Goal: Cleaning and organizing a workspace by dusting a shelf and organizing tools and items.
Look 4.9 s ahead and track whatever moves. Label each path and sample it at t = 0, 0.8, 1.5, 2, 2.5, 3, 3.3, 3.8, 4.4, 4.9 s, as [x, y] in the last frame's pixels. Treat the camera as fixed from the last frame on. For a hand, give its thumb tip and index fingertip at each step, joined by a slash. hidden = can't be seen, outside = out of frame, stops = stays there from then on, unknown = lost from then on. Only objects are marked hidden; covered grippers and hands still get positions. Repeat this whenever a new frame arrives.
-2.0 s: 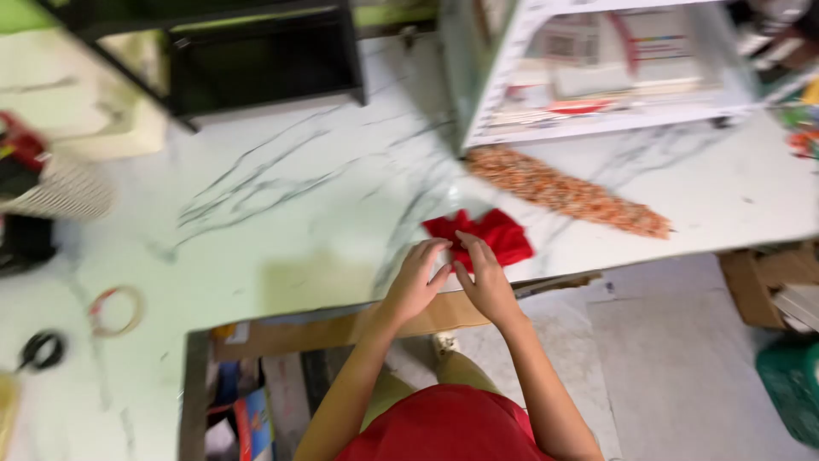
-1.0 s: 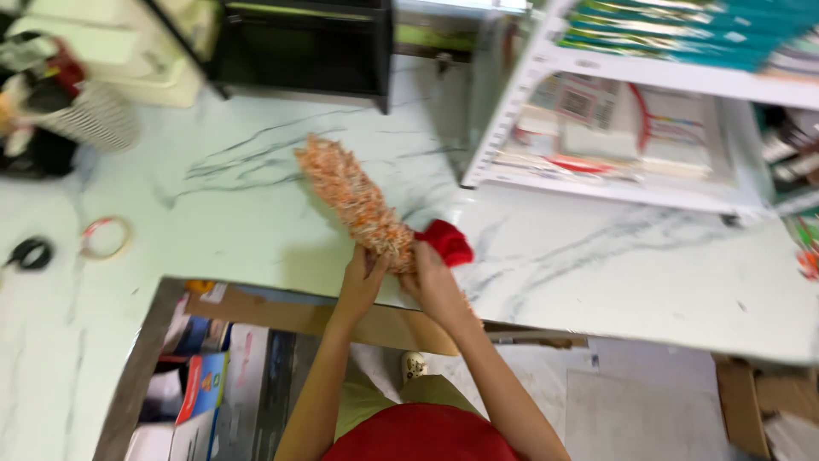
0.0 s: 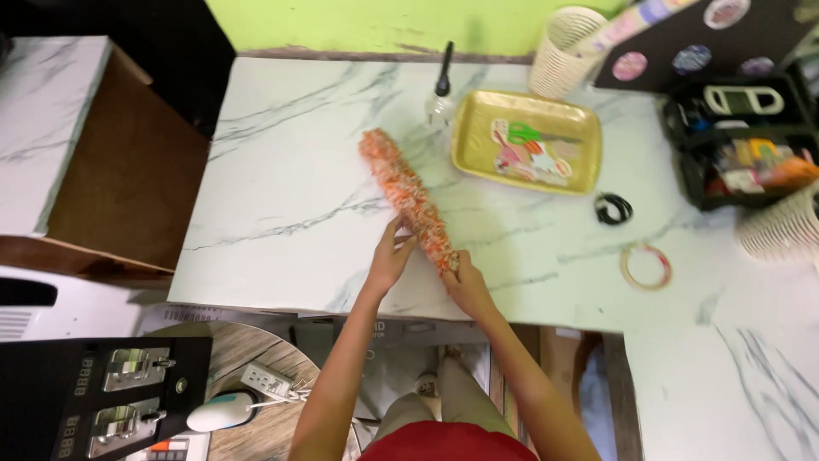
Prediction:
orange and white fluffy duster: [412, 205] [417, 144] [322, 101] [265, 92] [255, 86] [321, 141] [336, 144] [304, 122] [281, 177] [248, 192]
clear spray bottle with black trigger: [440, 100] [418, 69] [269, 64] [220, 83] [231, 96] [442, 101] [484, 107] [469, 123] stops
left hand: [414, 239]/[401, 214] [425, 62]/[417, 56] [270, 69]/[261, 61] [222, 92]/[212, 89] [235, 102]/[226, 95] [456, 108]/[446, 93] [493, 114]/[490, 98] [387, 151]/[386, 128] [256, 266]/[255, 257] [262, 260]/[264, 253]
right hand: [445, 270]/[451, 256] [427, 208]/[437, 183] [333, 163]/[326, 157] [308, 164]/[303, 134] [320, 128]/[310, 106] [376, 203]/[371, 181] [409, 205]/[411, 178] [365, 193]/[356, 169] [348, 214]/[334, 190] [336, 211]/[311, 204]

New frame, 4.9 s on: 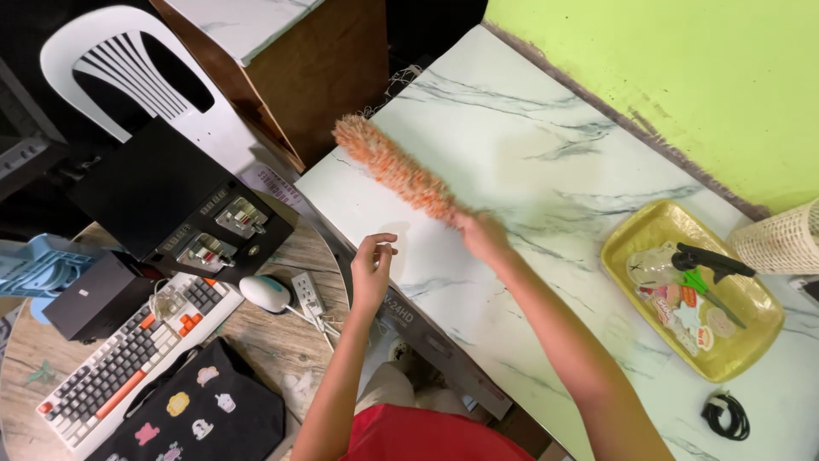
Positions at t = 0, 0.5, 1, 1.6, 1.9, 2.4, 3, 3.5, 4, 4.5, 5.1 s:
orange and white fluffy duster: [407, 177] [446, 158] [459, 196] [575, 192] [510, 179] [460, 282] [514, 304] outside outside outside outside
left hand: [386, 248]/[391, 242] [392, 251]/[396, 243] [390, 250]/[396, 247] [455, 263]/[462, 263] [474, 275]/[481, 273] [452, 289]/[460, 287] [506, 338]/[514, 338] outside outside outside outside
right hand: [465, 234]/[447, 214] [473, 216]/[464, 205] [491, 270]/[491, 241] [559, 251]/[568, 241] [541, 251]/[546, 226] [545, 358]/[528, 324] [542, 427]/[547, 390] outside outside outside outside

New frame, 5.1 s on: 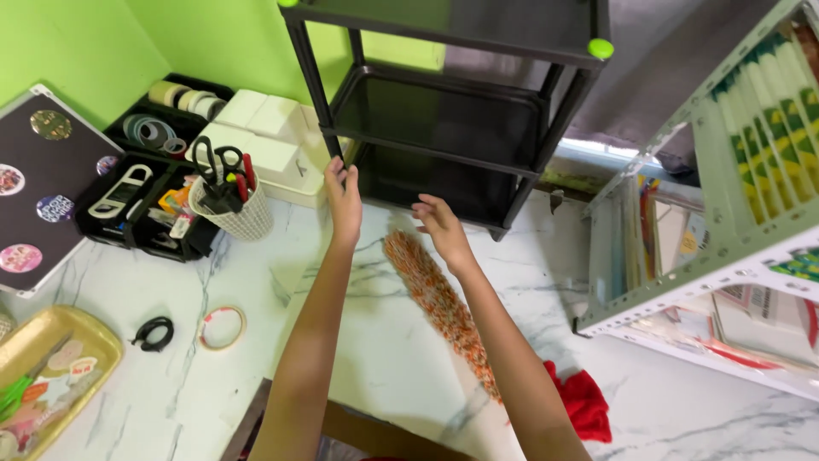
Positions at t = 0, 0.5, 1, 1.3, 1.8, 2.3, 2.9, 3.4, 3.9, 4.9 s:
orange and white fluffy duster: [444, 311] [444, 311] [444, 311] [444, 311] [442, 300] [439, 330] [387, 442] outside outside outside
black three-tier rack with green caps: [442, 115] [438, 100] [443, 113] [435, 120] [373, 164] outside outside outside outside outside
left hand: [352, 168]/[339, 157] [325, 115]/[328, 120] [349, 142]/[345, 149] [338, 164]/[330, 167] [283, 270]/[271, 288] outside outside outside outside outside
right hand: [422, 211]/[421, 194] [354, 114]/[339, 120] [367, 147]/[361, 152] [363, 171]/[349, 174] [455, 346]/[464, 301] [441, 376]/[444, 326] outside/[388, 439] outside outside outside

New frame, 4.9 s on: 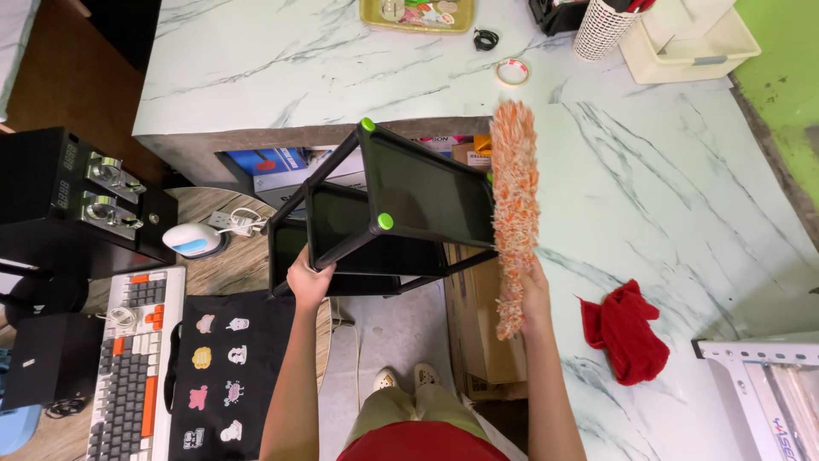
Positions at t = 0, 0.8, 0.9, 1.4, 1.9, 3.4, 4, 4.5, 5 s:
orange and white fluffy duster: [514, 211] [508, 215] [483, 180] [370, 125] [366, 125] [384, 139] [456, 182] [428, 196] [388, 226]
black three-tier rack with green caps: [384, 218] [390, 227] [387, 226] [377, 237] [382, 222] [389, 240] [417, 242] [396, 186] [389, 180]
left hand: [332, 259]/[315, 239] [342, 261]/[327, 237] [341, 262]/[327, 236] [344, 267]/[325, 236] [291, 87]/[318, 82] [370, 165]/[373, 167] [428, 203]/[430, 177] [348, 185]/[340, 166] [329, 190]/[320, 168]
right hand: [514, 265]/[510, 250] [511, 257]/[509, 257] [477, 239]/[481, 249] [385, 190]/[387, 166] [385, 195]/[389, 166] [399, 198]/[407, 171] [472, 222]/[485, 189] [466, 241]/[461, 237] [438, 288]/[426, 262]

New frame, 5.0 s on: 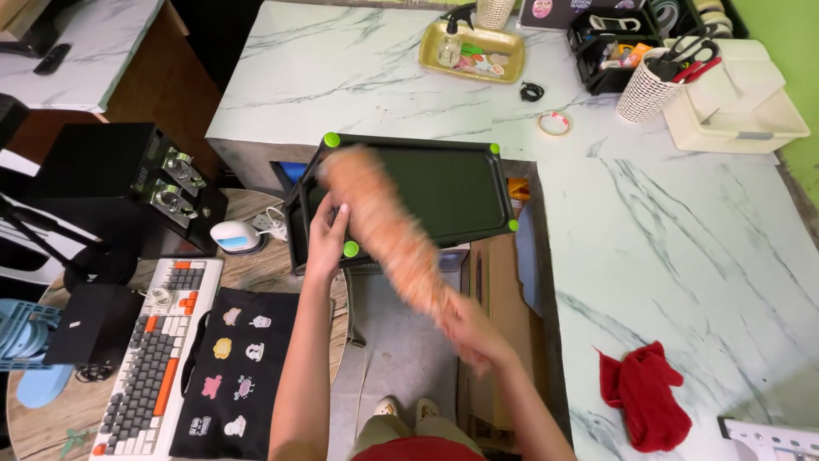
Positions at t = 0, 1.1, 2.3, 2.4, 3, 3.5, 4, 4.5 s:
orange and white fluffy duster: [399, 250] [461, 216] [500, 196] [525, 201] [499, 216] [501, 201] [555, 241] [572, 223]
black three-tier rack with green caps: [403, 205] [395, 204] [384, 200] stops
left hand: [346, 207]/[342, 187] [341, 210]/[337, 190] [332, 198]/[330, 182] [333, 200]/[331, 183] [336, 199]/[333, 181] [342, 202]/[336, 183] stops
right hand: [438, 314]/[429, 287] [477, 287]/[474, 265] [529, 240]/[524, 211] [529, 237]/[530, 233] [508, 269]/[505, 242] [523, 245]/[511, 213] [582, 262]/[547, 238] [572, 228]/[551, 214]

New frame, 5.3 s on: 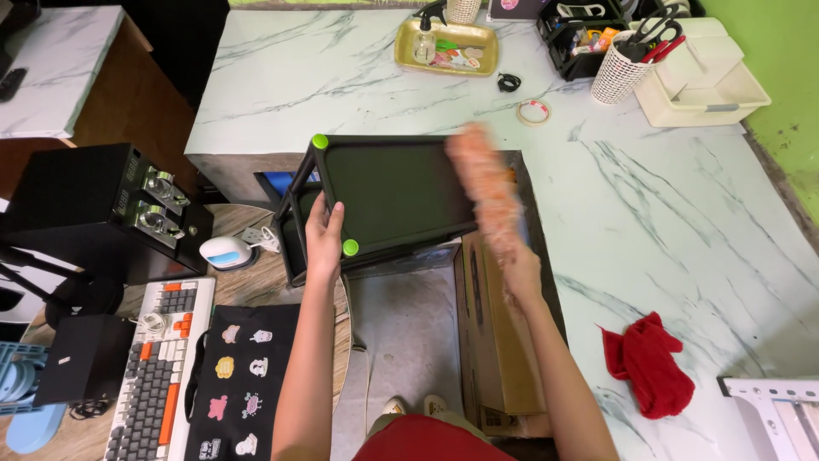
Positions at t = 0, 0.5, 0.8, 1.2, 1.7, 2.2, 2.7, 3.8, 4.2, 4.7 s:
orange and white fluffy duster: [493, 205] [540, 224] [487, 284] [419, 265] [427, 256] [436, 263] [401, 259] [458, 262] [436, 294] [351, 301]
black three-tier rack with green caps: [381, 205] [392, 197] [381, 194] [392, 180] [400, 190] [404, 195] [397, 201] [383, 196] [370, 180] [391, 176]
left hand: [341, 204]/[336, 186] [340, 200]/[336, 181] [324, 188]/[322, 173] [315, 180]/[315, 164] [318, 179]/[319, 165] [317, 179]/[321, 168] [327, 183]/[329, 171] [337, 164]/[335, 154] [307, 137]/[300, 127] [315, 141]/[317, 128]
right hand: [507, 244]/[508, 232] [527, 251]/[545, 231] [486, 303]/[492, 294] [435, 289]/[429, 278] [434, 277]/[427, 255] [480, 278]/[467, 260] [425, 277]/[408, 258] [463, 301]/[474, 280] [444, 327]/[449, 307] [391, 318]/[374, 303]

